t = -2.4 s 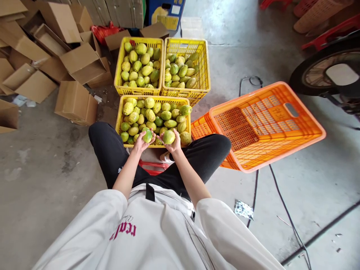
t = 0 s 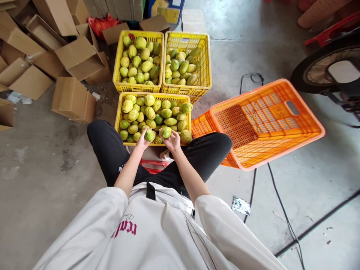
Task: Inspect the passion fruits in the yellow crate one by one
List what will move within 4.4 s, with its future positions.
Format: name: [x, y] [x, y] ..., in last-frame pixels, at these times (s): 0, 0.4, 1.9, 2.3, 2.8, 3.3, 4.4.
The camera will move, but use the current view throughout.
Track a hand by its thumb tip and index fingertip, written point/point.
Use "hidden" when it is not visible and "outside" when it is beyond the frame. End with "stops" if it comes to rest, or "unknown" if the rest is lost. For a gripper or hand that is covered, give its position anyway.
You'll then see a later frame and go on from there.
green passion fruit: [166, 132] [168, 136] [165, 138] [166, 138] [169, 134] [163, 139] [166, 136]
left hand: [147, 127]/[150, 128] [149, 130]/[151, 132] [145, 130]/[149, 133] [142, 134]/[149, 133] [146, 129]/[148, 130] [147, 131]/[151, 136] [155, 133]/[153, 133]
right hand: [172, 128]/[168, 127] [169, 130]/[167, 129] [165, 130]/[163, 132] [168, 134]/[163, 133] [172, 128]/[172, 129] [162, 133]/[162, 133] [167, 130]/[167, 130]

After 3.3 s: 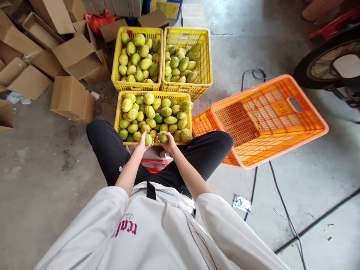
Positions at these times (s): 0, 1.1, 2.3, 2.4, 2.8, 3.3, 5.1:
green and yellow passion fruit: [148, 140] [151, 138] [150, 137] [151, 137] [149, 138] [146, 136] [162, 128]
left hand: [147, 130]/[151, 135] [155, 132]/[153, 133] [143, 132]/[151, 131] [147, 131]/[152, 131] [153, 130]/[150, 132] [140, 130]/[149, 130] [128, 120]/[159, 113]
right hand: [162, 132]/[162, 132] [167, 129]/[167, 129] [168, 127]/[166, 130] [168, 128]/[167, 130] [168, 130]/[166, 130] [168, 130]/[165, 130] [167, 127]/[166, 131]

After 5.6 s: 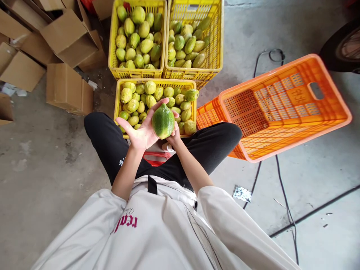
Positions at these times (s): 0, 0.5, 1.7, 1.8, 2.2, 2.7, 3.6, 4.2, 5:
green and yellow passion fruit: [163, 121] [162, 122] [143, 130] [144, 128] [146, 128] [142, 129] [151, 126] [142, 129] [145, 126]
left hand: [115, 111]/[167, 100] [146, 104]/[160, 99] [136, 122]/[145, 121] [137, 121]/[145, 119] [145, 118]/[148, 120] [139, 120]/[145, 123] [149, 120]/[151, 119] [141, 117]/[144, 123] [138, 121]/[147, 118]

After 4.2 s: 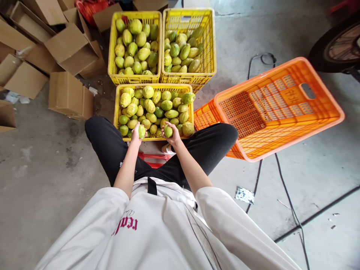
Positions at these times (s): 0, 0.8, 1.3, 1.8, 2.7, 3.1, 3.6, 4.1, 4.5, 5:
left hand: [140, 120]/[143, 125] [138, 124]/[146, 121] [150, 125]/[148, 126] [136, 122]/[143, 124] [143, 121]/[147, 121] [147, 125]/[147, 127] [139, 127]/[146, 126] [144, 124]/[147, 123] [149, 126]/[149, 128] [140, 127]/[147, 126]

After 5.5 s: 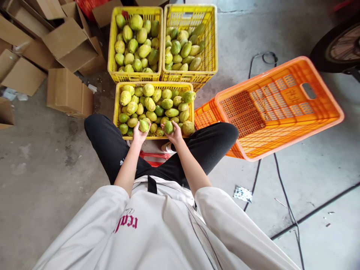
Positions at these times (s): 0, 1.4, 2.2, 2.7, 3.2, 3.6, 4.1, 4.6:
green and yellow passion fruit: [143, 125] [144, 133] [145, 130] [143, 130] [145, 131] [147, 129] [145, 133] [144, 134]
left hand: [139, 121]/[144, 119] [140, 125]/[147, 125] [144, 122]/[147, 123] [140, 124]/[147, 124] [141, 126]/[148, 123] [143, 122]/[147, 121] [144, 121]/[145, 127] [140, 126]/[146, 126]
right hand: [172, 120]/[169, 121] [172, 124]/[167, 125] [168, 122]/[168, 123] [170, 119]/[169, 123] [175, 119]/[170, 122] [168, 122]/[167, 124] [164, 124]/[166, 127] [170, 126]/[165, 125]

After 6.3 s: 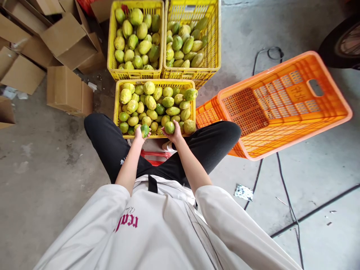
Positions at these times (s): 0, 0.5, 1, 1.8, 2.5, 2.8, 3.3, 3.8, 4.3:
left hand: [141, 125]/[148, 123] [142, 121]/[147, 120] [147, 122]/[148, 125] [140, 126]/[146, 123] [146, 124]/[146, 126] [143, 122]/[147, 127] [143, 125]/[148, 126] [144, 124]/[148, 121] [148, 123]/[150, 126]
right hand: [174, 120]/[168, 123] [172, 122]/[168, 120] [164, 121]/[163, 124] [171, 120]/[166, 122] [167, 121]/[168, 123] stops

